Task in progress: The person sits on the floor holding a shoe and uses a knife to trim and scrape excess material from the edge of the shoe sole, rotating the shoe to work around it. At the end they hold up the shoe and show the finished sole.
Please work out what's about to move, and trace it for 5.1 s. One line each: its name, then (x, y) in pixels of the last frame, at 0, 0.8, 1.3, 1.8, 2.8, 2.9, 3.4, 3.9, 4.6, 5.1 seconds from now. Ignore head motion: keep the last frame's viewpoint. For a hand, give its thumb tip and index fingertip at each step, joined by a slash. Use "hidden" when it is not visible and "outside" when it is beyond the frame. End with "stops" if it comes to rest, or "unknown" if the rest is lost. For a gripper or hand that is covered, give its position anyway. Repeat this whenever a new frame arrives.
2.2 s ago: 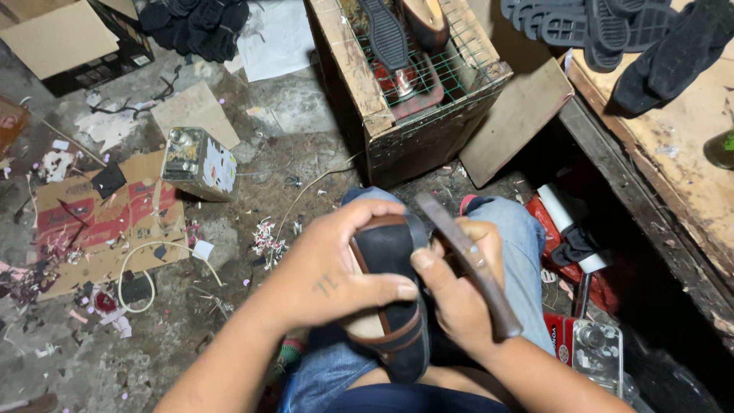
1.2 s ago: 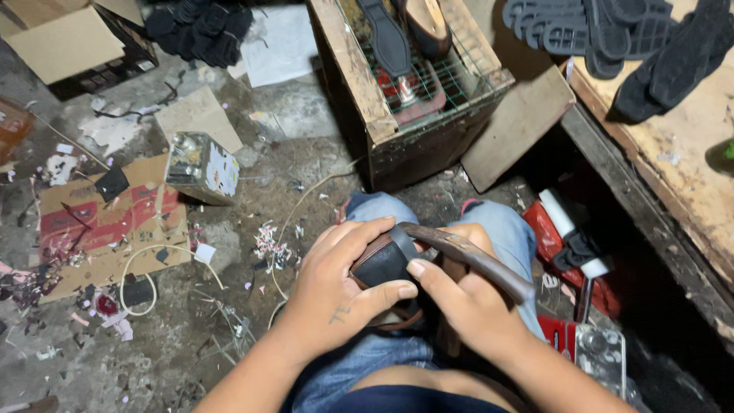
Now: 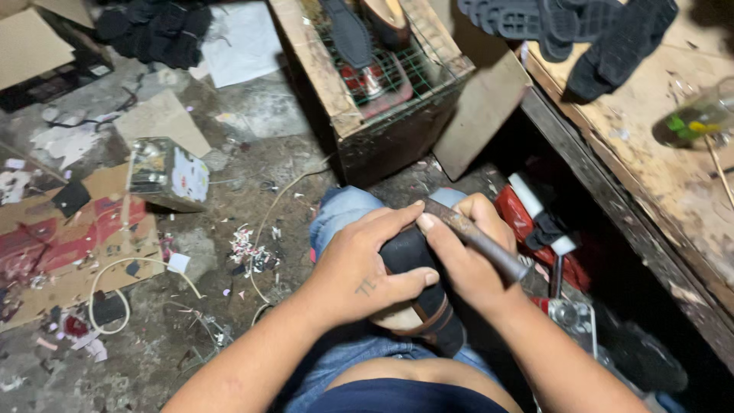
black shoe with brown strap and gray sole on a wooden last: (415, 287) (432, 284) (442, 293) (426, 287) (370, 257) (371, 257) (333, 240) (326, 224) (320, 221) (317, 219)
metal cobbler's hammer: (474, 240) (507, 321) (522, 291) (484, 284) (452, 256) (458, 258) (470, 312) (419, 275) (425, 301) (420, 286)
left hand: (431, 280)/(421, 204) (449, 292)/(457, 226) (457, 319)/(443, 235) (448, 316)/(425, 240) (395, 293)/(354, 235) (362, 287)/(324, 242) (321, 252)/(339, 227) (327, 239)/(315, 207) (315, 233)/(291, 198) (306, 223)/(293, 196)
right hand: (431, 223)/(457, 230) (461, 293)/(494, 296) (480, 280)/(507, 266) (449, 273)/(478, 260) (414, 260)/(419, 241) (421, 259)/(425, 245) (430, 303)/(448, 293) (385, 271)/(408, 265) (386, 289)/(408, 280) (383, 278)/(406, 270)

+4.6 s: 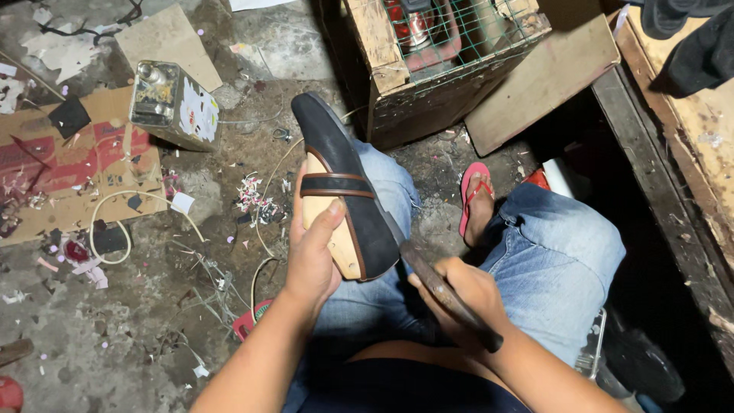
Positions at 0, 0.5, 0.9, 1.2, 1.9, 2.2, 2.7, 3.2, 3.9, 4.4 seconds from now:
black shoe with brown strap and gray sole on a wooden last: (345, 193) (342, 189) (343, 190) (343, 191) (342, 189) (346, 189) (370, 172) (368, 171) (370, 176) (362, 178)
metal cobbler's hammer: (450, 296) (447, 279) (438, 287) (428, 266) (431, 279) (433, 243) (484, 247) (505, 272) (508, 264) (513, 269)
left hand: (340, 207)/(314, 161) (330, 194)/(317, 158) (325, 186)/(331, 167) (324, 186)/(334, 170) (319, 184)/(331, 168) (339, 197)/(323, 157) (356, 197)/(335, 135) (365, 225)/(322, 137) (369, 244)/(318, 151) (337, 225)/(315, 139)
right hand: (408, 276)/(433, 271) (407, 265)/(433, 260) (408, 272)/(430, 264) (395, 256)/(420, 250) (397, 264)/(421, 256) (401, 235)/(426, 230) (446, 245)/(453, 218) (471, 270)/(474, 243) (471, 263)/(466, 234) (462, 281)/(464, 234)

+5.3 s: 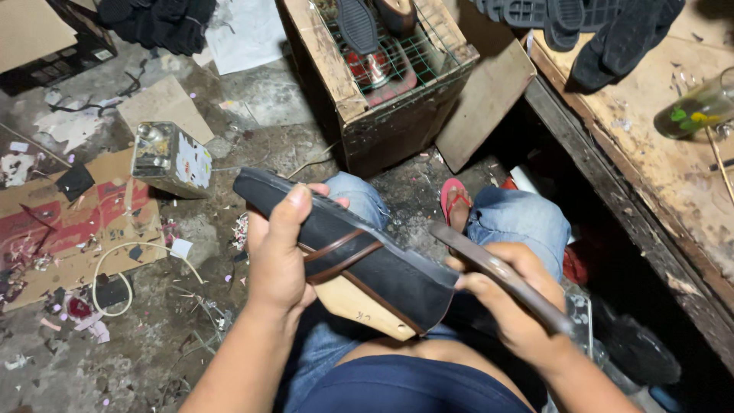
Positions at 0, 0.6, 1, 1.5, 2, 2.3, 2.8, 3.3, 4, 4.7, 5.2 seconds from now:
black shoe with brown strap and gray sole on a wooden last: (350, 255) (340, 259) (348, 283) (353, 287) (375, 285) (367, 282) (374, 280) (384, 282) (387, 236) (384, 260) (395, 271)
metal cobbler's hammer: (502, 275) (495, 338) (463, 349) (470, 367) (446, 260) (461, 275) (459, 327) (459, 304) (541, 261) (474, 311) (467, 292)
left hand: (300, 194)/(304, 186) (303, 202)/(297, 188) (335, 220)/(319, 198) (345, 226)/(331, 197) (362, 224)/(359, 197) (328, 208)/(341, 192) (332, 210)/(331, 182) (366, 219)/(367, 201) (423, 272)/(399, 187) (401, 283)/(404, 226) (415, 297)/(406, 215)
right hand: (470, 284)/(477, 266) (444, 330)/(471, 317) (412, 336)/(439, 323) (427, 355)/(453, 352) (410, 274)/(424, 255) (431, 280)/(438, 265) (417, 306)/(442, 300) (414, 278)/(444, 274) (481, 263)/(488, 245) (428, 297)/(456, 287) (413, 300)/(431, 269)

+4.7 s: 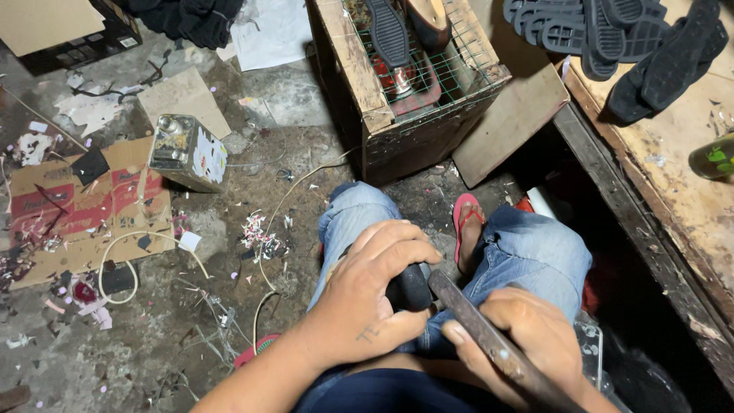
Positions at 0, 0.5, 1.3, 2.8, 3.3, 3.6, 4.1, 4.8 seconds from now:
black shoe with brown strap and gray sole on a wooden last: (407, 287) (416, 297) (429, 282) (358, 251) (345, 225) (348, 223) (347, 222) (347, 218)
metal cobbler's hammer: (499, 350) (492, 327) (546, 308) (479, 295) (457, 316) (442, 311) (430, 306) (435, 305)
left hand: (423, 311)/(432, 254) (434, 326)/(434, 241) (468, 315)/(444, 248) (371, 263)/(388, 245) (354, 230)/(361, 214) (356, 234)/(360, 214) (357, 233)/(359, 214) (358, 223)/(360, 206)
right hand: (450, 328)/(481, 322) (433, 330)/(455, 300) (494, 311)/(501, 289) (435, 312)/(445, 289) (413, 315)/(426, 293) (402, 314)/(404, 284) (389, 309)/(383, 285) (392, 306)/(390, 283)

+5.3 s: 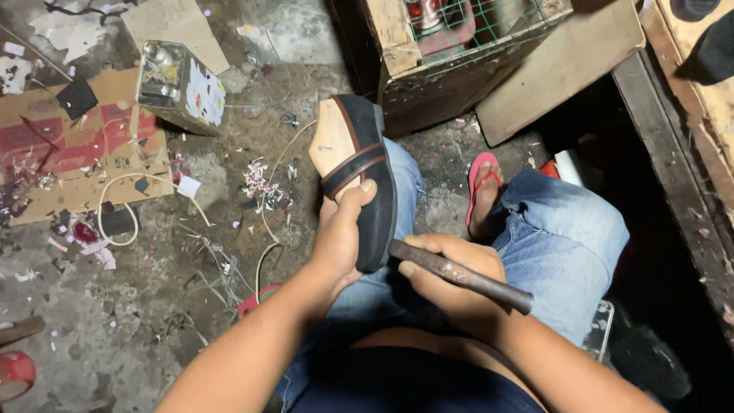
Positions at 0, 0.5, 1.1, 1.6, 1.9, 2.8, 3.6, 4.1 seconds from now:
black shoe with brown strap and gray sole on a wooden last: (358, 178) (354, 175) (369, 188) (374, 182) (380, 174) (463, 276) (466, 248) (460, 248)
metal cobbler's hammer: (459, 274) (440, 276) (499, 307) (534, 280) (527, 280) (501, 336) hidden hidden
left hand: (366, 186)/(371, 166) (366, 185)/(368, 164) (372, 167)/(385, 164) (371, 190)/(391, 183) (372, 232)/(400, 184) (359, 244)/(439, 202) (381, 186)/(409, 135) (357, 168)/(399, 141)
right hand: (407, 268)/(407, 245) (400, 263)/(401, 238) (438, 288)/(447, 251) (470, 261)/(483, 249) (519, 292)/(550, 262) (601, 286)/(556, 221) (519, 296)/(487, 255) (492, 312)/(534, 271)

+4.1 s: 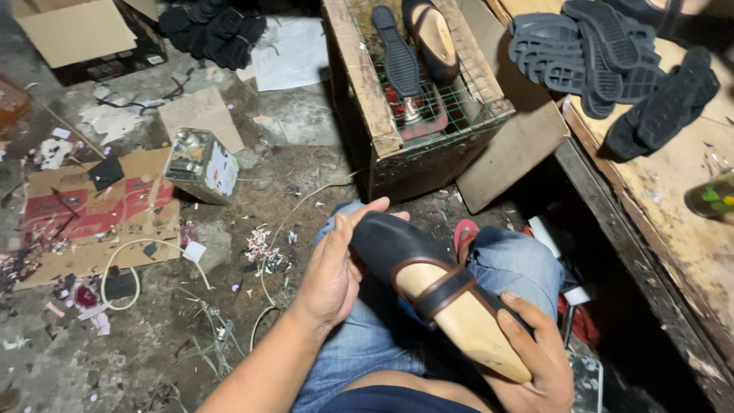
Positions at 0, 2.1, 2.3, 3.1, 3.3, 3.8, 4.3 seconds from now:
black shoe with pink unsoled bottom on a wooden last: hidden hidden hidden (626, 208) (460, 224) (447, 238) (528, 242)
right hand: (471, 356)/(501, 314) outside outside (626, 316)/(683, 255) (519, 325)/(548, 252) (535, 271)/(482, 269) (580, 287)/(514, 265)

